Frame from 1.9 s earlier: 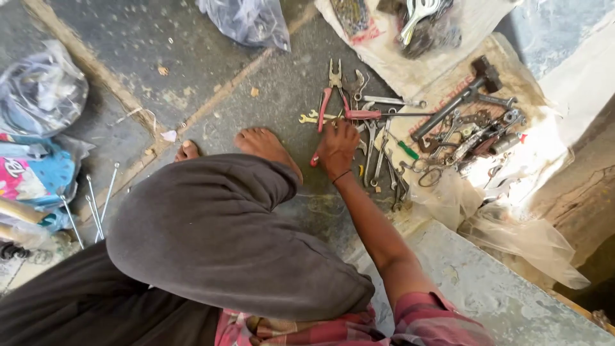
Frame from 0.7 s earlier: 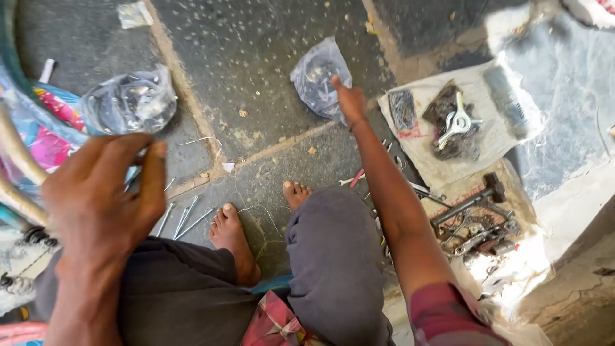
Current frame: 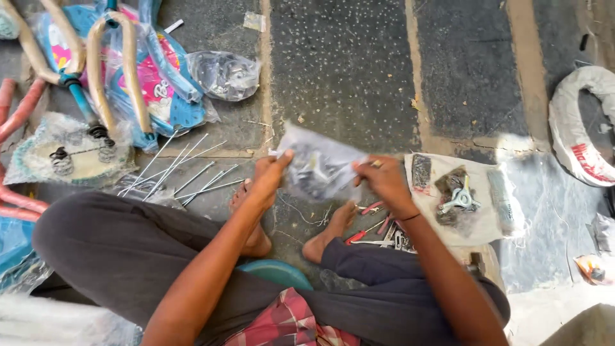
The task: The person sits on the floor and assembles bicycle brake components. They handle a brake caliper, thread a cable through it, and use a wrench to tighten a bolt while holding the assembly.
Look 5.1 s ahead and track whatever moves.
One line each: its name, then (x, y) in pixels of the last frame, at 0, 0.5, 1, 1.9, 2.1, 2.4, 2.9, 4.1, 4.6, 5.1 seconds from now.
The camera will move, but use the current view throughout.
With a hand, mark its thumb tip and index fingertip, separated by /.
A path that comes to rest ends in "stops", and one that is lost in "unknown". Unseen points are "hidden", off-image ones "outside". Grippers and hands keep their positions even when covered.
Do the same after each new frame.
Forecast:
clear plastic parts bag: (320, 165) (281, 181) (295, 183) (301, 176) (303, 188) (292, 182) (299, 175) (300, 135) hidden hidden
clear plastic bag for cables and levers: (224, 75) (224, 75) (224, 75) (224, 75) (224, 75) (224, 75) (224, 75) (224, 75) (224, 75) (233, 60)
small steel open-end wrench: (376, 164) (319, 196) hidden hidden hidden hidden hidden hidden hidden hidden
black brake calipers bunch: hidden hidden hidden (300, 182) (305, 183) (313, 184) (327, 186) (319, 165) stops
left hand: (289, 152)/(288, 165) (297, 205)/(291, 210) (299, 208)/(295, 211) (292, 182)/(271, 158) (175, 125)/(170, 113) (246, 156)/(243, 152) (301, 180)/(323, 179) (254, 111)/(258, 106) (153, 65)/(149, 65) (217, 74)/(215, 79)
right hand: (357, 167)/(359, 174) (309, 205)/(307, 201) (310, 200)/(315, 192) (303, 218)/(306, 214) (330, 229)/(327, 219) (311, 196)/(320, 199) (351, 166)/(361, 168) (416, 142)/(405, 153) (410, 158)/(421, 156) (384, 178)/(393, 169)

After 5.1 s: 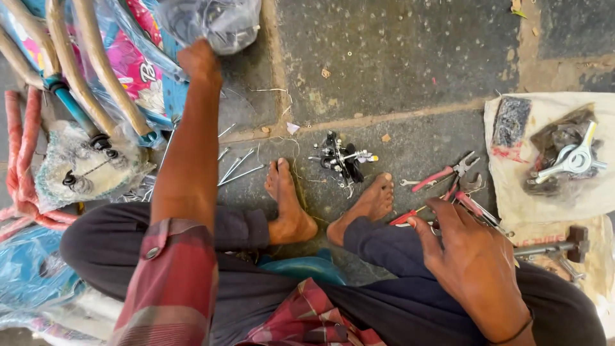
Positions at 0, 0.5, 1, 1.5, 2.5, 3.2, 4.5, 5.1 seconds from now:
clear plastic bag for cables and levers: (213, 22) (255, 165) (287, 194) (295, 194) (311, 188) (290, 182) (323, 147) hidden
small steel open-end wrench: hidden (333, 256) hidden hidden (346, 240) hidden hidden hidden
left hand: (203, 41)/(204, 48) (243, 152)/(233, 164) (293, 212)/(288, 203) (293, 208)/(280, 198) (283, 150)/(282, 147) (251, 149)/(249, 146) (266, 164)/(263, 157) (24, 125)/(25, 123)
right hand: (416, 224)/(433, 205) (327, 247)/(337, 237) (300, 210)/(297, 201) (317, 189)/(322, 183) (292, 216)/(304, 220) (318, 246)/(330, 243) (387, 172)/(392, 172) (528, 165)/(503, 163)

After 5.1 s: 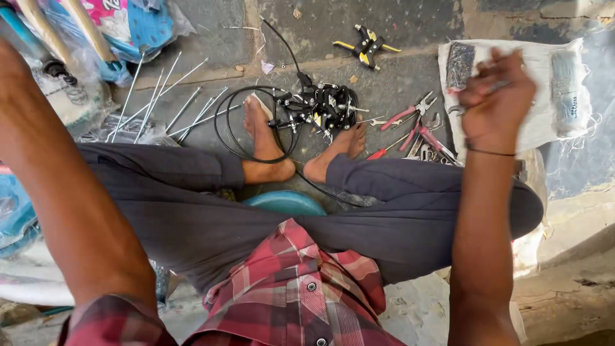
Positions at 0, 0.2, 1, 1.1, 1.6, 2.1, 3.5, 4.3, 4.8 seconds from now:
black brake cable: (240, 125) (240, 125) outside outside (219, 5) (279, 142) (304, 110) (307, 173) (427, 189)
left hand: (27, 5)/(23, 11) (187, 67)/(157, 63) (183, 66)/(217, 80) (169, 68)/(212, 82) (126, 93)/(171, 99) (83, 113)/(133, 129) (253, 94)/(275, 115) (325, 120)/(323, 122) (232, 100)/(235, 94)
right hand: (499, 55)/(479, 58) (327, 156)/(326, 152) (309, 109)/(300, 125) (312, 108)/(296, 128) (362, 67)/(360, 70) (542, 65)/(542, 50) (366, 140)/(334, 105) (327, 148)/(328, 126) outside

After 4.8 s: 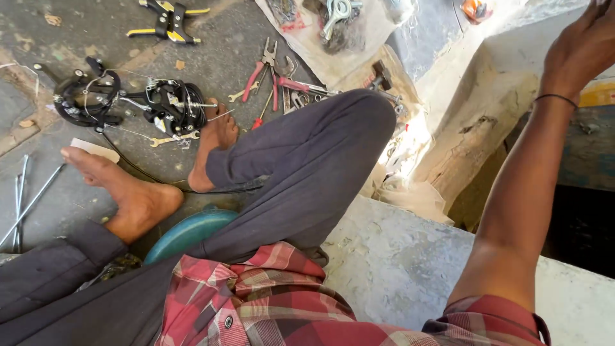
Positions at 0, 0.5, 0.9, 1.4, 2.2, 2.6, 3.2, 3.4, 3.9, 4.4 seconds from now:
black brake cable: (336, 145) (450, 99) stops
small steel open-end wrench: (174, 139) (174, 139) (174, 139) (174, 139) (226, 144) (183, 107) outside (427, 2) outside (232, 11)
black brake caliper with long bolt: hidden (137, 105) (163, 97) (161, 94) (162, 104) (162, 104) (162, 104) (162, 104) (166, 94) (44, 48)
coiled black cable bundle: (183, 104) (183, 104) (174, 88) (179, 81) stops
left hand: (76, 179)/(81, 168) outside (107, 152)/(102, 149) (124, 133)/(101, 121) (91, 105)/(92, 103) (193, 115)/(199, 100) (106, 93)/(104, 82) (167, 122)/(171, 100) (202, 99)/(210, 97) outside/(54, 93)
right hand: (589, 15)/(585, 20) (392, 15)/outside (182, 95)/(197, 81) (187, 76)/(188, 72) (198, 153)/(190, 142) (186, 101)/(196, 110) outside outside outside (232, 32)/(231, 40)

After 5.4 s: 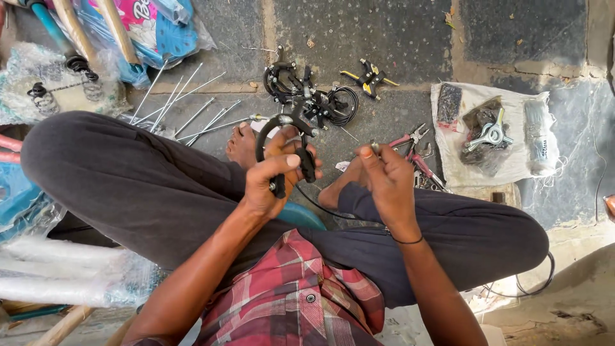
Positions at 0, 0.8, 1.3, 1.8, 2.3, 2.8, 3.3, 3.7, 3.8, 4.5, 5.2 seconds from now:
small steel open-end wrench: (376, 149) (373, 154) (394, 139) (385, 137) (389, 152) (368, 166) (365, 180) (367, 188) (369, 191) (349, 179) (333, 168)
black brake caliper with long bolt: (286, 146) (318, 159) (323, 169) (337, 179) (338, 180) (336, 186) (332, 182) (334, 189) (336, 191) (347, 199) (324, 166)
left hand: (293, 158)/(304, 127) (321, 190)/(323, 176) (329, 200)/(332, 165) (340, 224)/(343, 176) (342, 216)/(348, 183) (335, 218)/(346, 193) (334, 218)/(352, 168) (338, 230)/(361, 174) (338, 235)/(363, 176) (300, 218)/(336, 164) (320, 171)/(327, 146)
right hand: (364, 151)/(355, 156) (372, 171)/(365, 166) (401, 153)/(400, 142) (376, 145)/(391, 137) (385, 176)/(361, 157) (374, 176)/(355, 161) (353, 196)/(364, 175) (359, 198)/(364, 185) (361, 198)/(364, 192) (389, 170)/(377, 163) (335, 179)/(326, 190)

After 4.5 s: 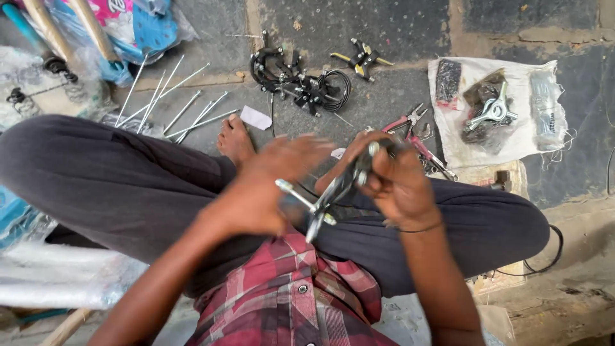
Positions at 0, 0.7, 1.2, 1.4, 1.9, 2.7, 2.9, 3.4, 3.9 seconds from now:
small steel open-end wrench: (334, 167) (318, 158) (349, 192) (337, 162) (314, 188) (336, 190) (324, 209) (320, 223) (317, 234)
black brake caliper with long bolt: (338, 187) (311, 154) (280, 169) (304, 164) (299, 194) (293, 223) (290, 231) (293, 239) (291, 242)
left hand: (289, 211)/(321, 152) (305, 160)/(312, 134) (298, 202)/(319, 173) (298, 186)/(315, 141) (310, 207)/(315, 177) (307, 219)/(308, 201) (277, 190)/(292, 203) (289, 197)/(301, 211) (292, 192)/(308, 217)
right hand: (375, 155)/(362, 148) (322, 167)/(314, 179) (356, 200)/(359, 196) (330, 176)/(343, 163) (324, 185)/(317, 173) (321, 205)/(317, 202) (313, 228)/(312, 227) (315, 228)/(307, 206) (303, 224)/(309, 217)

